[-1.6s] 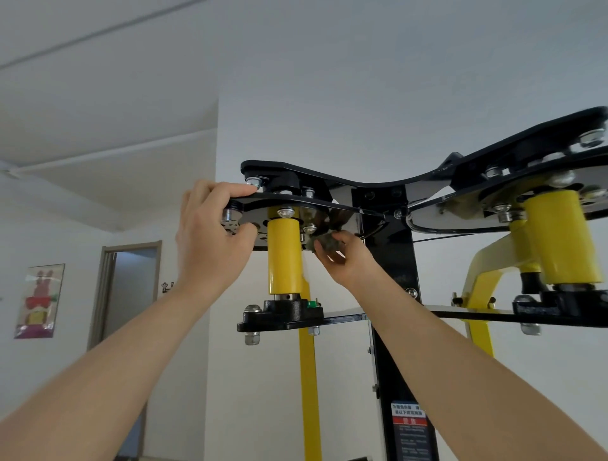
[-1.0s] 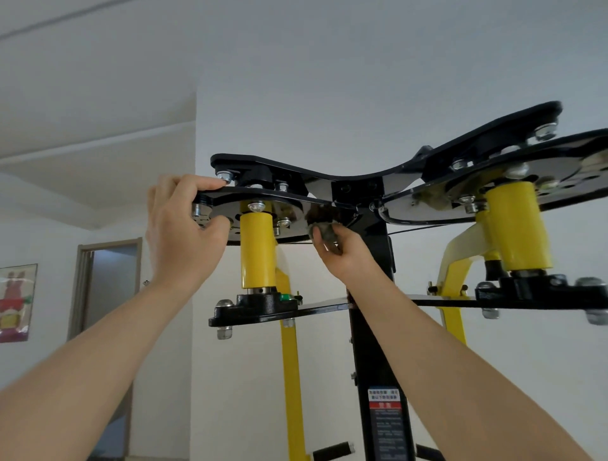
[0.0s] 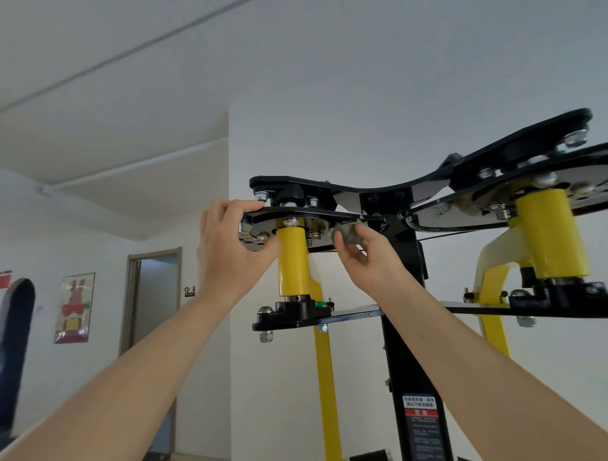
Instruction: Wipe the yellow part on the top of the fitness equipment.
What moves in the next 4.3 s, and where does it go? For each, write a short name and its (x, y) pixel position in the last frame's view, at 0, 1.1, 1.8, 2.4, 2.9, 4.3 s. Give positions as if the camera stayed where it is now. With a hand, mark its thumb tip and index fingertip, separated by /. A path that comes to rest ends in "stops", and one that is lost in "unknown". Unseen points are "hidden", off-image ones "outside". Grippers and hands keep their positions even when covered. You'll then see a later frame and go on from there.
gray-green cleaning cloth: (347, 235) (382, 240) (421, 261) (440, 218) (461, 218) (473, 219)
left hand: (273, 238)/(263, 207) (277, 239)/(260, 206) (434, 271)/(429, 239) (446, 219)/(426, 215) (469, 215)/(452, 215) (473, 214)/(461, 214)
right hand: (352, 225)/(346, 227) (379, 230)/(378, 231) (425, 265)/(419, 253) (528, 176)/(507, 162) (544, 193)/(508, 166) (531, 207)/(512, 166)

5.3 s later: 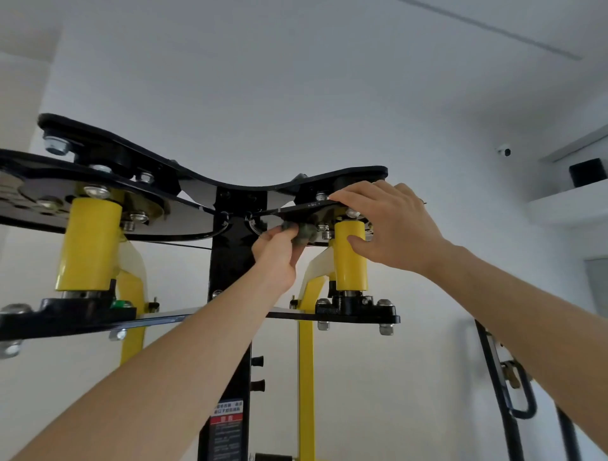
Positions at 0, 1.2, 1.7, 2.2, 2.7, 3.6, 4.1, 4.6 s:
gray-green cleaning cloth: (301, 233) (338, 306) (370, 295) (359, 270) (354, 274) (350, 263) (354, 256) (349, 295)
left hand: (300, 228)/(293, 225) (322, 289)/(327, 278) (350, 284)/(352, 281) (349, 260)/(352, 254) (336, 272)/(341, 270) (314, 268)/(312, 271) (343, 243)/(333, 233) (336, 288)/(322, 294)
right hand: (350, 237)/(335, 195) (348, 298)/(354, 292) (386, 287)/(375, 284) (372, 268)/(366, 257) (372, 277)/(368, 267) (369, 278)/(372, 236) (361, 244)/(366, 235) (359, 285)/(360, 288)

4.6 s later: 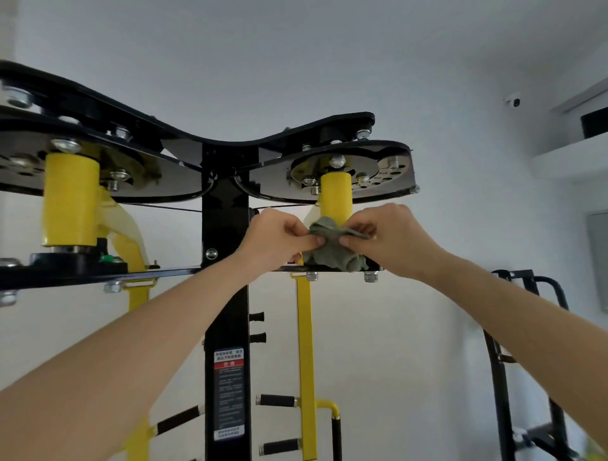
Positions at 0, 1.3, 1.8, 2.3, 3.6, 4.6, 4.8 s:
gray-green cleaning cloth: (333, 245) (231, 283) (171, 287) (151, 293) (229, 235) (227, 249) (229, 239)
left hand: (322, 240)/(307, 245) (212, 274)/(219, 268) (148, 274)/(135, 279) (146, 273)/(124, 279) (205, 213)/(194, 216) (231, 230)/(206, 231) (227, 215)/(204, 218)
right hand: (342, 236)/(344, 239) (251, 269)/(247, 270) (184, 277)/(175, 269) (173, 283)/(152, 269) (250, 214)/(259, 213) (229, 236)/(250, 231) (229, 223)/(248, 218)

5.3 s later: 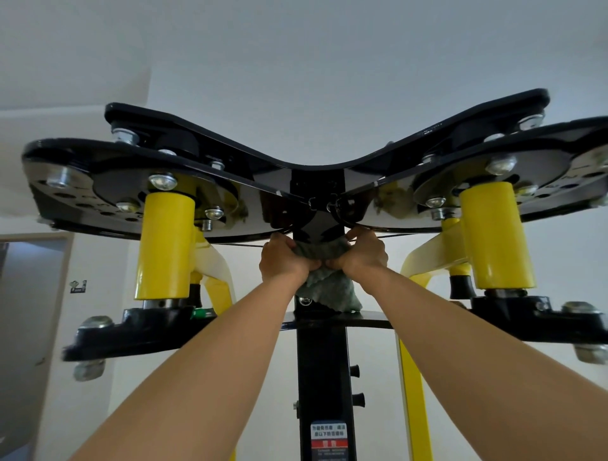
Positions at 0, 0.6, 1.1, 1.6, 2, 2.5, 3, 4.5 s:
gray-green cleaning cloth: (327, 278) (326, 280) (333, 280) (311, 181) (243, 125) (197, 133) (256, 163) (428, 144)
left hand: (323, 261)/(296, 247) (317, 276)/(306, 253) (321, 273)/(313, 254) (284, 168)/(286, 119) (220, 114)/(207, 68) (172, 130)/(163, 112) (221, 152)/(229, 145) (434, 137)/(439, 119)
right hand: (322, 261)/(344, 246) (333, 273)/(327, 251) (348, 271)/(340, 256) (328, 175)/(331, 142) (263, 119)/(264, 91) (205, 137)/(199, 96) (271, 156)/(250, 146) (473, 128)/(463, 114)

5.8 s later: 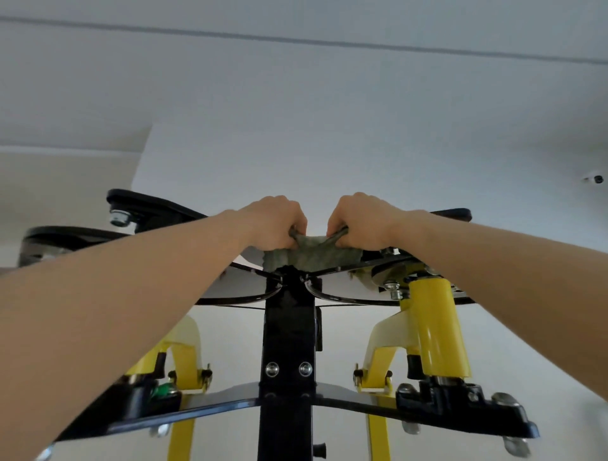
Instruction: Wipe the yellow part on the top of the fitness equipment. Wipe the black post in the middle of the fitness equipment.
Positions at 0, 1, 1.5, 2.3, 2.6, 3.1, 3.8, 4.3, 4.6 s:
gray-green cleaning cloth: (313, 254) (340, 248) (445, 234) (482, 246) outside outside outside outside outside
left hand: (294, 241)/(296, 244) (319, 237)/(326, 241) (417, 239)/(435, 235) (457, 237)/(466, 222) (407, 400)/(416, 396) outside outside outside outside
right hand: (337, 240)/(329, 240) (377, 243)/(371, 248) (488, 238)/(473, 243) (542, 254)/(520, 246) (506, 454)/(467, 440) outside outside outside outside

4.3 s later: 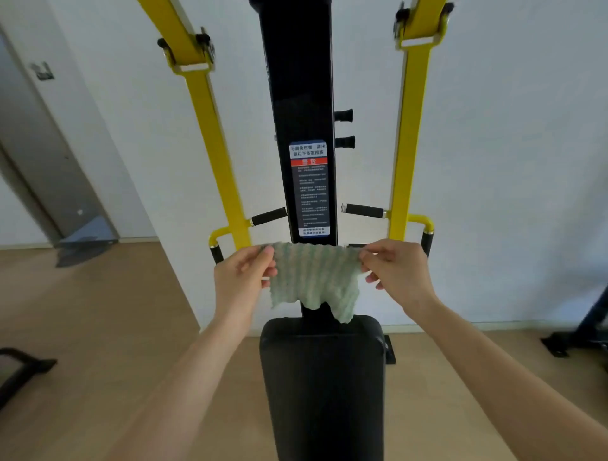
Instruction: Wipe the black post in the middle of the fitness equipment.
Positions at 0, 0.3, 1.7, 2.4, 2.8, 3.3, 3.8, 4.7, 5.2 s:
gray-green cleaning cloth: (315, 277) (310, 218) (298, 75) (306, 149) (312, 220) (317, 273) (318, 297) (314, 221) (315, 148)
left hand: (268, 248)/(272, 250) (266, 189)/(266, 185) (285, 31)/(269, 9) (299, 140)/(271, 115) (307, 215)/(283, 193) (310, 271)/(296, 252) (311, 288)/(305, 291) (288, 203)/(285, 205) (280, 99)/(268, 89)
right hand: (365, 253)/(362, 254) (346, 199)/(350, 173) (315, 32)/outside (313, 142)/(334, 108) (320, 215)/(339, 183) (325, 273)/(340, 245) (327, 291)/(335, 285) (334, 203)/(337, 198) (372, 125)/(369, 108)

